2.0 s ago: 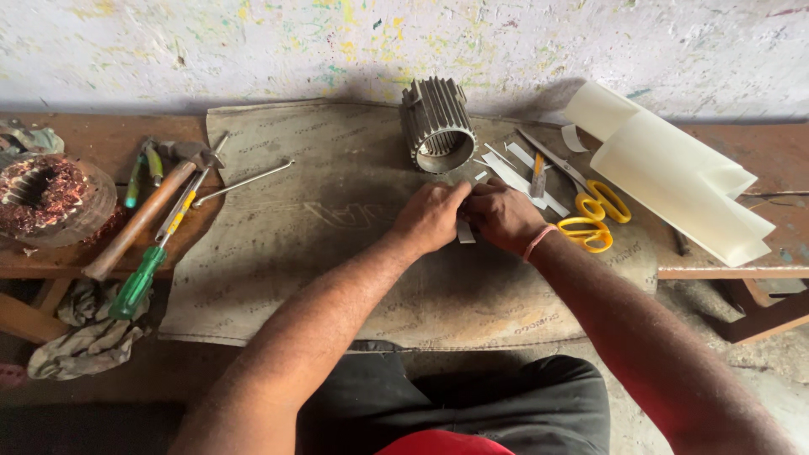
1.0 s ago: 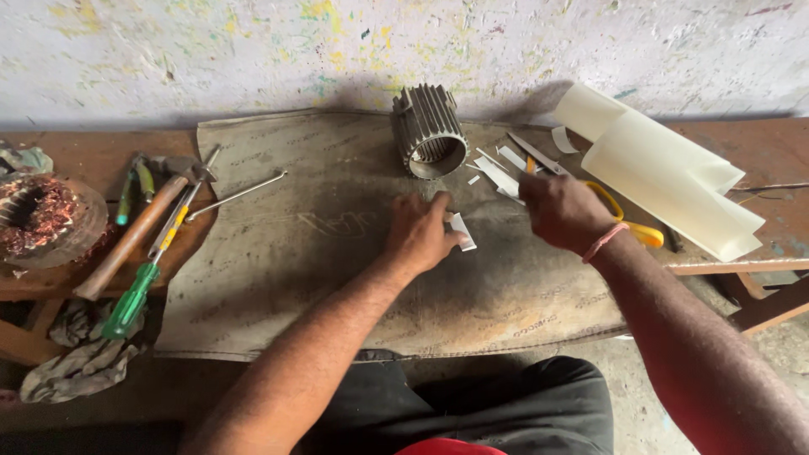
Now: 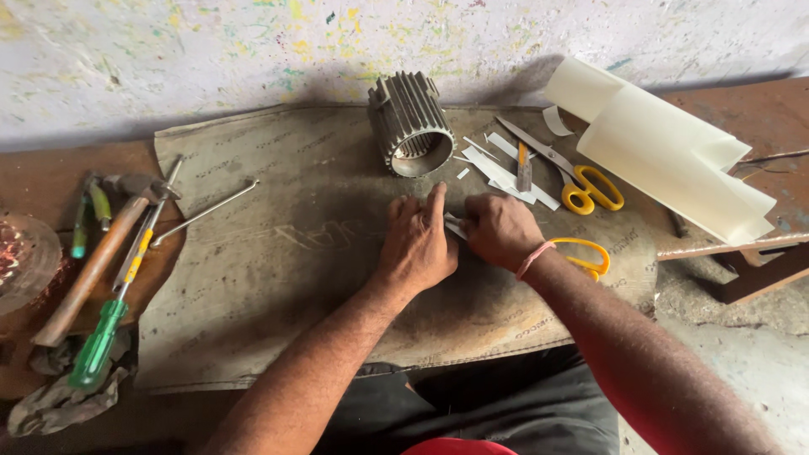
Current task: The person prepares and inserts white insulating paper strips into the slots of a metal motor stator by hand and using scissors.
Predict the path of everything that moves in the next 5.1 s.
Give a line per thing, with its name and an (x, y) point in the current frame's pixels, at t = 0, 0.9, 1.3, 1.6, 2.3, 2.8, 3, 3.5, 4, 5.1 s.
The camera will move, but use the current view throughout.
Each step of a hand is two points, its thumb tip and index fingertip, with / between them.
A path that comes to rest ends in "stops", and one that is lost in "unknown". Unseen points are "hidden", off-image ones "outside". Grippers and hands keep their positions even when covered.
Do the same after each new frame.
yellow-handled scissors: (536, 245) (543, 247) (547, 229) stops
white insulating paper strip: (455, 225) (459, 225) (447, 218) (444, 214) (446, 217) (453, 204) (446, 208) (436, 201) (427, 207) (447, 200)
left hand: (443, 237)/(438, 182) (451, 241)/(418, 177) (447, 234)/(412, 176) (418, 216)/(450, 174) (429, 218)/(443, 193) (428, 203)/(430, 203) (428, 213)/(434, 211) (424, 201)/(423, 192) (417, 203)/(419, 201) (429, 104)/(397, 69)
right hand: (461, 223)/(472, 223) (481, 203)/(483, 197) (459, 233)/(449, 216) (468, 235)/(446, 213) (470, 243)/(449, 226) (492, 212)/(495, 190) (455, 209)/(451, 196) (450, 204)/(446, 193) (431, 223)/(430, 197) (451, 209)/(450, 198)

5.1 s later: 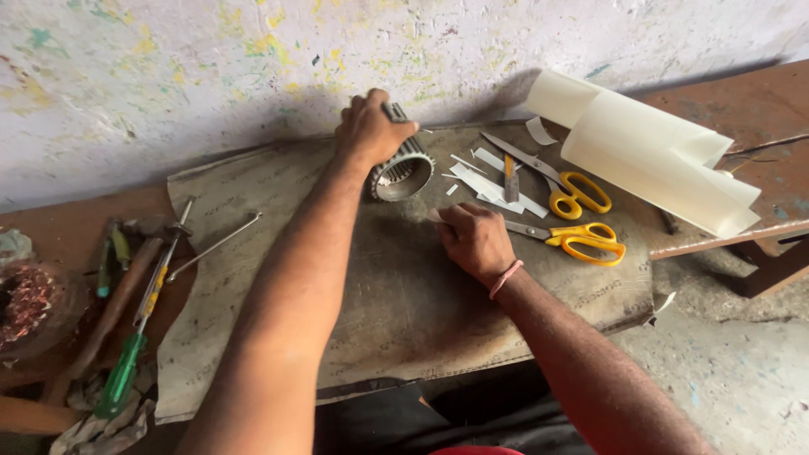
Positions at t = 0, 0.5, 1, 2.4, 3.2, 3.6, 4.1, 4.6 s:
finned metal motor stator: (397, 157) (365, 171) (367, 160) (368, 171) (368, 170) stops
white insulating paper strip: (437, 217) (431, 222) hidden (421, 160) (414, 154) (414, 162) hidden hidden
left hand: (416, 128)/(383, 97) (362, 119)/(344, 129) (346, 110)/(332, 127) (416, 149)/(417, 145) (404, 148)/(407, 145) (410, 135)/(410, 122) (413, 136)/(408, 131) (413, 137)/(410, 131)
right hand: (442, 226)/(441, 215) (434, 227)/(440, 216) (391, 183)/(391, 169) (413, 166)/(423, 150) (415, 159)/(417, 140) (414, 169)/(421, 161) (390, 184)/(393, 176) (387, 187)/(391, 189)

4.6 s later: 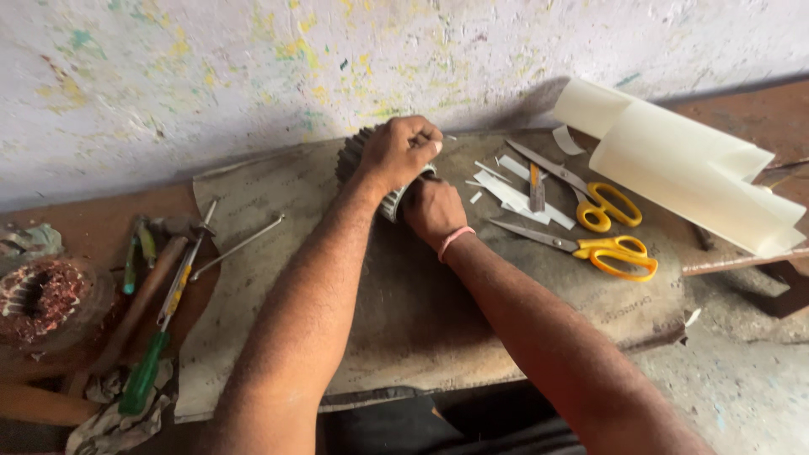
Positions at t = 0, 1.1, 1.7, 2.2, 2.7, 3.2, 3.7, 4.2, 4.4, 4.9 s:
left hand: (439, 146)/(435, 140) (435, 148)/(437, 141) (434, 147)/(436, 142) (435, 148)/(440, 142) (435, 149)/(440, 141) (435, 149)/(440, 142) (435, 145)/(437, 136) (375, 124)/(360, 115) (368, 133)/(376, 140) (385, 128)/(383, 148)
right hand: (409, 195)/(413, 196) (414, 208)/(411, 198) (413, 213)/(413, 199) (413, 214)/(415, 197) (406, 209)/(411, 201) (412, 215)/(416, 203) (436, 183)/(442, 183) (428, 192)/(433, 156) (429, 195)/(431, 155) (422, 189)/(445, 174)

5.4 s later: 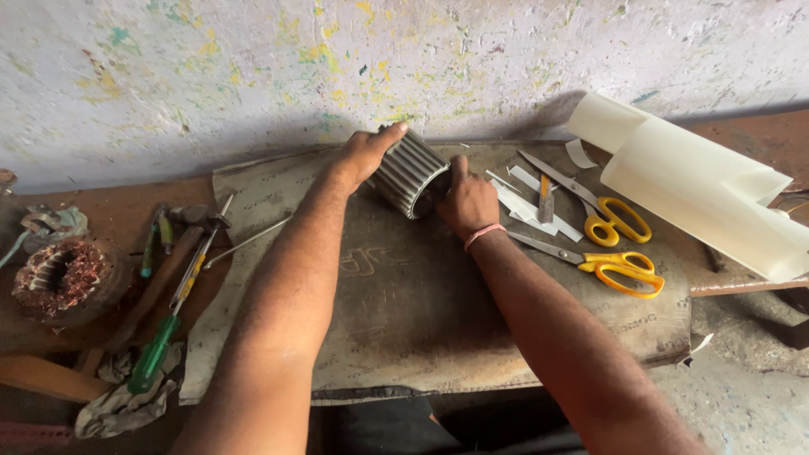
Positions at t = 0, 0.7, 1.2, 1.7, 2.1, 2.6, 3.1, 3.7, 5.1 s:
left hand: (403, 126)/(395, 147) (417, 117)/(390, 132) (418, 116)/(388, 132) (418, 118)/(395, 134) (414, 118)/(395, 126) (415, 119)/(389, 133) stops
right hand: (431, 192)/(456, 169) (431, 190)/(438, 187) (433, 191)/(441, 192) (431, 191)/(436, 187) (449, 187)/(463, 134) (434, 187)/(453, 152) (438, 186)/(452, 147) (449, 187)/(458, 157) (458, 178)/(472, 158)

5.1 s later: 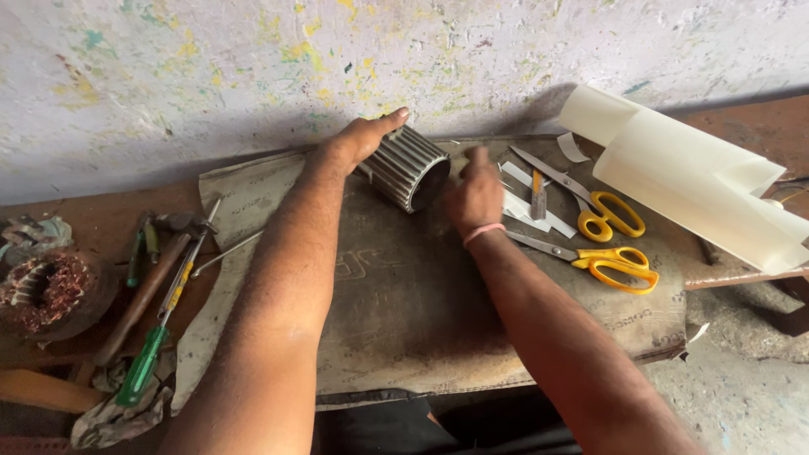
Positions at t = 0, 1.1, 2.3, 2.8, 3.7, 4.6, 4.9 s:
left hand: (407, 113)/(376, 128) (405, 112)/(379, 127) (403, 110)/(373, 129) (392, 114)/(361, 96) (409, 191)/(406, 108) (496, 184)/(491, 184) (494, 184)/(488, 182)
right hand: (451, 177)/(465, 156) (425, 200)/(421, 186) (468, 160)/(462, 161) (493, 236)/(501, 231) (477, 245)/(487, 247) stops

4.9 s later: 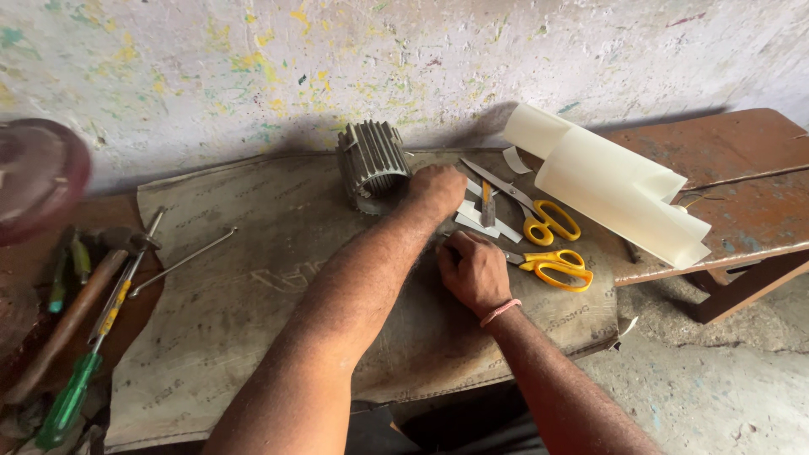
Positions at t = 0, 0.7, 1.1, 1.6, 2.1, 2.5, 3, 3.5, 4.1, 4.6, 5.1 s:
yellow-handled scissors: (522, 260) (522, 260) (522, 260) (522, 260) (522, 260) (522, 260) (522, 260) (522, 260) (522, 260) (522, 260) (551, 260)
white insulating paper strip: (469, 215) (464, 227) (438, 297) (424, 294) (420, 308) (421, 309) (422, 310) (424, 309) (421, 312) (420, 317) (420, 318)
left hand: (453, 194)/(447, 192) (430, 223)/(428, 222) (419, 268)/(433, 268) (426, 260)/(428, 230) (425, 260)/(425, 225) (434, 264)/(427, 231) (426, 260)/(427, 239) (431, 262)/(427, 245) (426, 264)/(431, 240) (420, 270)/(421, 258) (435, 282)/(423, 231)
right hand: (441, 248)/(448, 248) (451, 243)/(456, 241) (473, 231)/(475, 227) (438, 262)/(439, 246) (437, 264)/(431, 252) (433, 263)/(438, 255) (436, 265)/(428, 253) (437, 265)/(430, 256) (438, 268)/(432, 262) (458, 273)/(455, 264) (502, 245)/(492, 238)

